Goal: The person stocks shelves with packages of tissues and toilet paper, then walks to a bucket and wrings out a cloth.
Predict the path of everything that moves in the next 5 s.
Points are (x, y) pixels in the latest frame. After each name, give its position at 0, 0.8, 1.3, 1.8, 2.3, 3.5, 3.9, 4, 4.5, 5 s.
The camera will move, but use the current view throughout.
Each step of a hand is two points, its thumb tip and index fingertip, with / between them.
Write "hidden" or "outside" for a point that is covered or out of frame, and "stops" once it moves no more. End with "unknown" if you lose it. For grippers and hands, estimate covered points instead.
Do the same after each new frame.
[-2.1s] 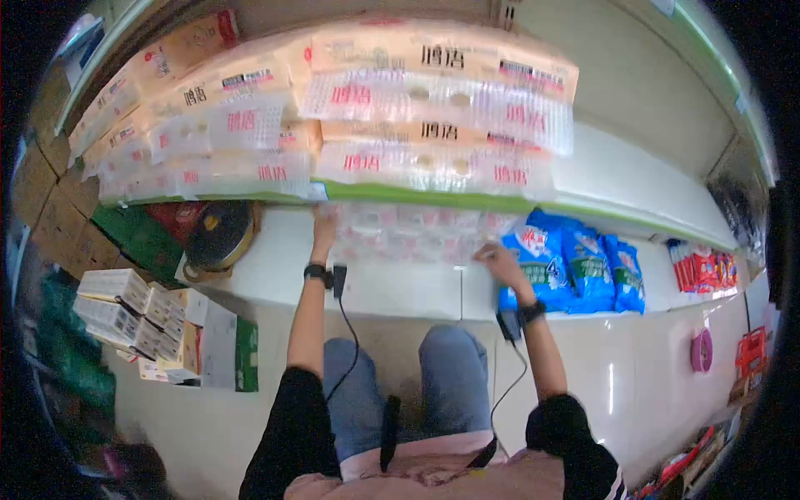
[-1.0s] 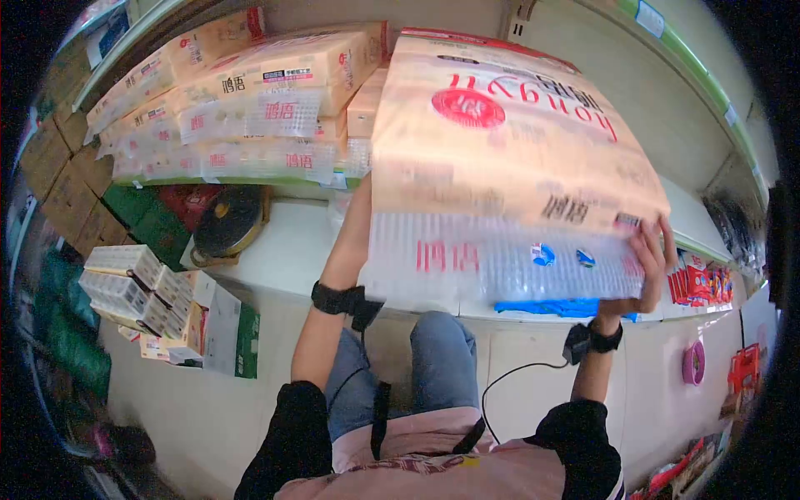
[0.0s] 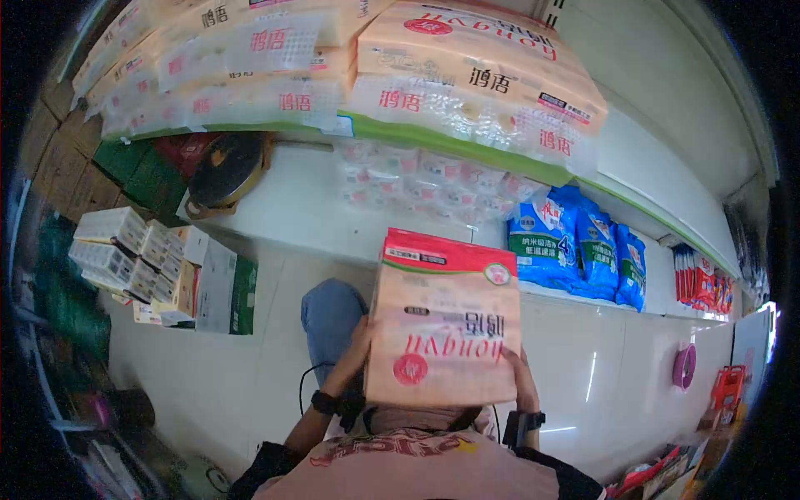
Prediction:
peach Hongyu tissue multipack: (446, 321) (464, 201) (467, 206) (479, 206) (482, 210) (492, 181) stops
peach Hongyu tissue multipack: (475, 69) (475, 69) (475, 69) (475, 69) (475, 69) (477, 63) (496, 46) (537, 34) (689, 170) (703, 370)
left hand: (379, 327)/(381, 312) (410, 203)/(414, 198) (371, 211)/(390, 203) (426, 194)/(414, 181) (433, 193)/(423, 183) (423, 217)/(423, 207) (408, 229)/(407, 212) (411, 236)/(406, 213) (625, 221)/(620, 83) (644, 374)/(680, 268)
right hand: (507, 352)/(515, 337) (519, 198)/(523, 194) (535, 238)/(536, 224) (521, 217)/(534, 209) (536, 213)/(543, 207) (579, 135)/(557, 138) (643, 89)/(616, 75) (690, 106)/(667, 83) unknown

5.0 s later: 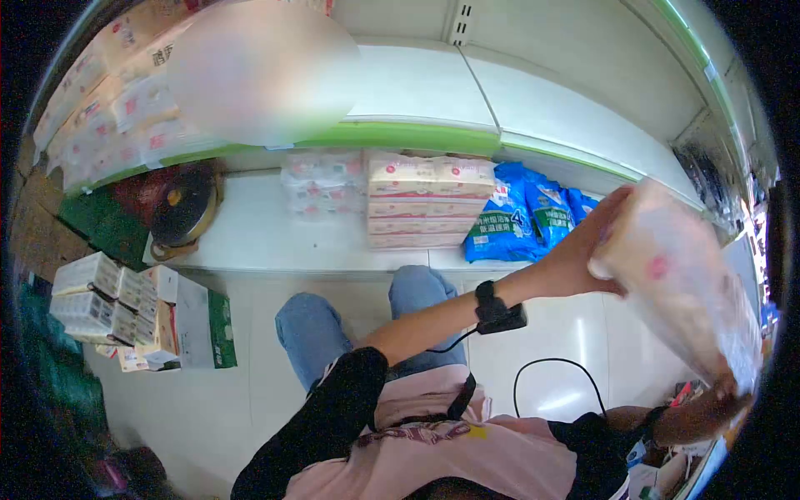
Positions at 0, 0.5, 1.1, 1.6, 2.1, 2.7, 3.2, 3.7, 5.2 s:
peach Hongyu tissue multipack: (675, 281) (532, 263) (422, 220) (414, 217) (418, 220) (420, 219) (419, 217) (419, 218) (418, 226)
left hand: (614, 301)/(619, 195) (477, 293)/(453, 234) (388, 242)/(367, 208) (371, 244)/(360, 221) (377, 228)/(356, 197) (374, 229)/(348, 205) (378, 237)/(355, 209) (377, 233)/(356, 210) (308, 207)/(286, 199)
right hand: (729, 377)/(742, 379) (613, 268)/(603, 261) (481, 177)/(465, 185) (469, 180)/(450, 191) (487, 188)/(467, 193) (486, 224)/(477, 223) (451, 241)/(486, 219) (445, 244)/(479, 223) (479, 244)/(516, 227)

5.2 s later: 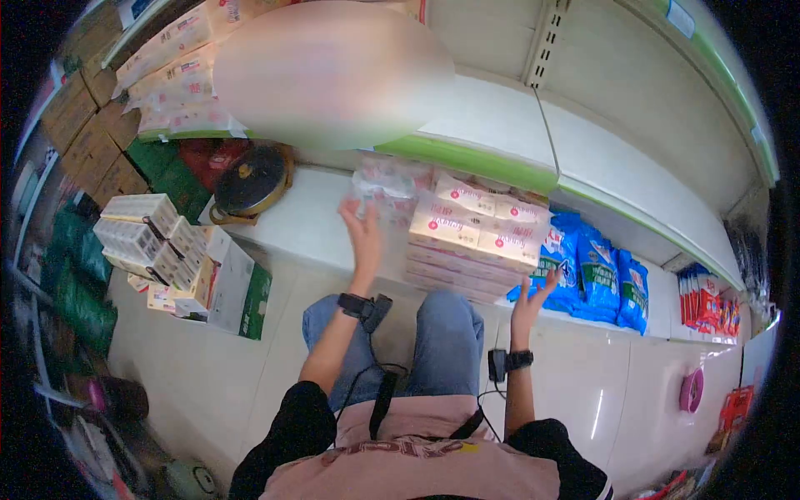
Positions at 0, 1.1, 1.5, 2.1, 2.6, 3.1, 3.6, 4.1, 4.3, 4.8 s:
peach Hongyu tissue multipack: hidden (346, 43) (376, 157) (424, 175) (256, 332) (234, 281) (312, 249) (336, 233) (331, 225) (365, 209)
left hand: (374, 207)/(355, 196) (372, 71)/(362, 104) (397, 279)/(388, 296) (220, 192)/(265, 165) (155, 419)/(144, 389) (165, 345)/(154, 321) (267, 257)/(252, 248) (316, 248)/(290, 235) (324, 243)/(294, 231) (349, 232)/(321, 215)
right hand: (521, 279)/(559, 271) (499, 268)/(513, 247) (502, 187)/(580, 157) (510, 217)/(535, 232) (376, 409)/(392, 433) (312, 281)/(319, 227) (357, 264)/(373, 235) (376, 253)/(398, 222) (382, 267)/(381, 250) (498, 289)/(525, 280)

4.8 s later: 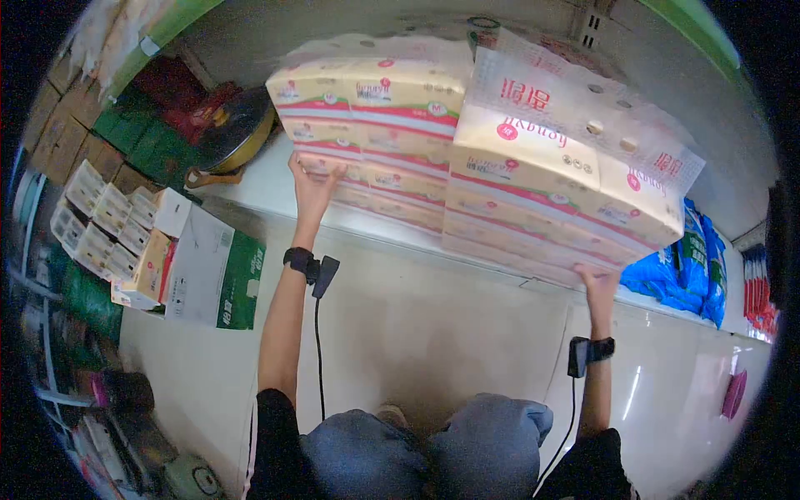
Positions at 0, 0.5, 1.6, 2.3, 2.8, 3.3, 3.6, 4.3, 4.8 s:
peach Hongyu tissue multipack: (562, 187) (556, 187) (557, 185) (557, 187) (545, 180) (545, 180) (545, 180) (545, 180) hidden
peach Hongyu tissue multipack: (372, 131) (374, 131) (375, 126) (374, 130) (355, 111) stops
left hand: (346, 170)/(302, 149) (376, 190)/(313, 182) (408, 208)/(365, 162) (409, 215)/(369, 167) (405, 205)/(355, 157) (193, 293)/(144, 239) unknown
right hand: (586, 264)/(622, 251) (568, 265)/(587, 251) (568, 266)/(621, 258) (574, 273)/(626, 258) (609, 273)/(672, 271) unknown

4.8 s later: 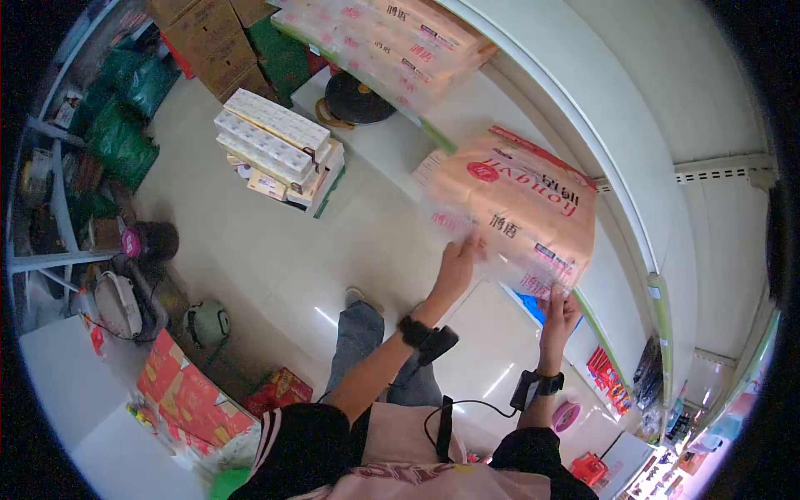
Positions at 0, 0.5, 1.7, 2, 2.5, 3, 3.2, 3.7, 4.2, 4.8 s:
peach Hongyu tissue multipack: (519, 206) (408, 271) (363, 159) (383, 170) (377, 165) (366, 164) (373, 167) (382, 161) (386, 157) (392, 155)
left hand: (477, 234)/(484, 248) (390, 343)/(404, 345) (366, 176)/(375, 176) (402, 197)/(410, 200) (362, 194)/(369, 202) (357, 173)/(357, 171) (364, 188)/(365, 188) (378, 200)/(375, 197) (378, 189)/(372, 188) (386, 192)/(375, 187)
right hand: (558, 288)/(549, 301) (477, 313)/(473, 326) (403, 145)/(400, 150) (418, 154)/(415, 158) (412, 145)/(410, 146) (404, 155)/(401, 157) (411, 161)/(410, 165) (418, 166)/(419, 171) (423, 167)/(422, 174) (423, 180)/(434, 165)

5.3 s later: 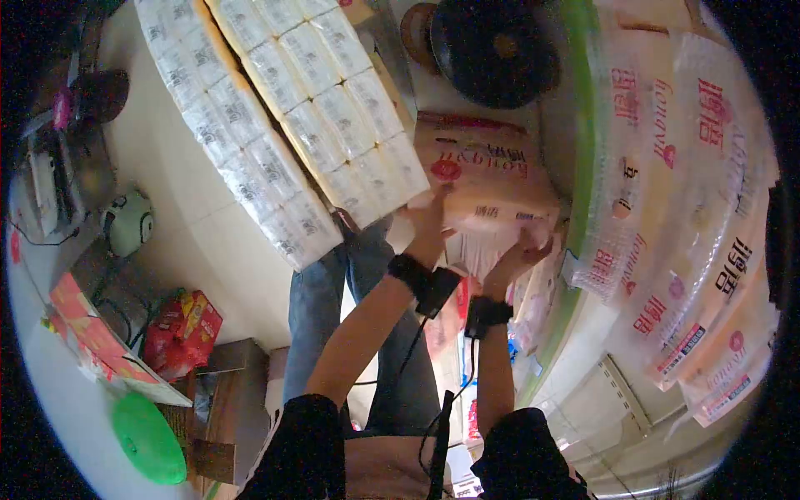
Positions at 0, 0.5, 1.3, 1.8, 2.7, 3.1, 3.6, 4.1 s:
peach Hongyu tissue multipack: (485, 177) (524, 195) (524, 183) (511, 192) stops
peach Hongyu tissue multipack: (738, 331) (738, 331) (738, 331) (738, 331) (661, 421) outside outside (418, 339)
left hand: (450, 212)/(435, 187) (519, 217)/(509, 199) (512, 255)/(521, 238) (433, 360)/(456, 327) (527, 428)/(542, 359) unknown
right hand: (527, 229)/(549, 230) (559, 227)/(573, 220) (516, 229)/(538, 209) (621, 474)/(616, 439) outside outside outside (446, 393)/(435, 400)

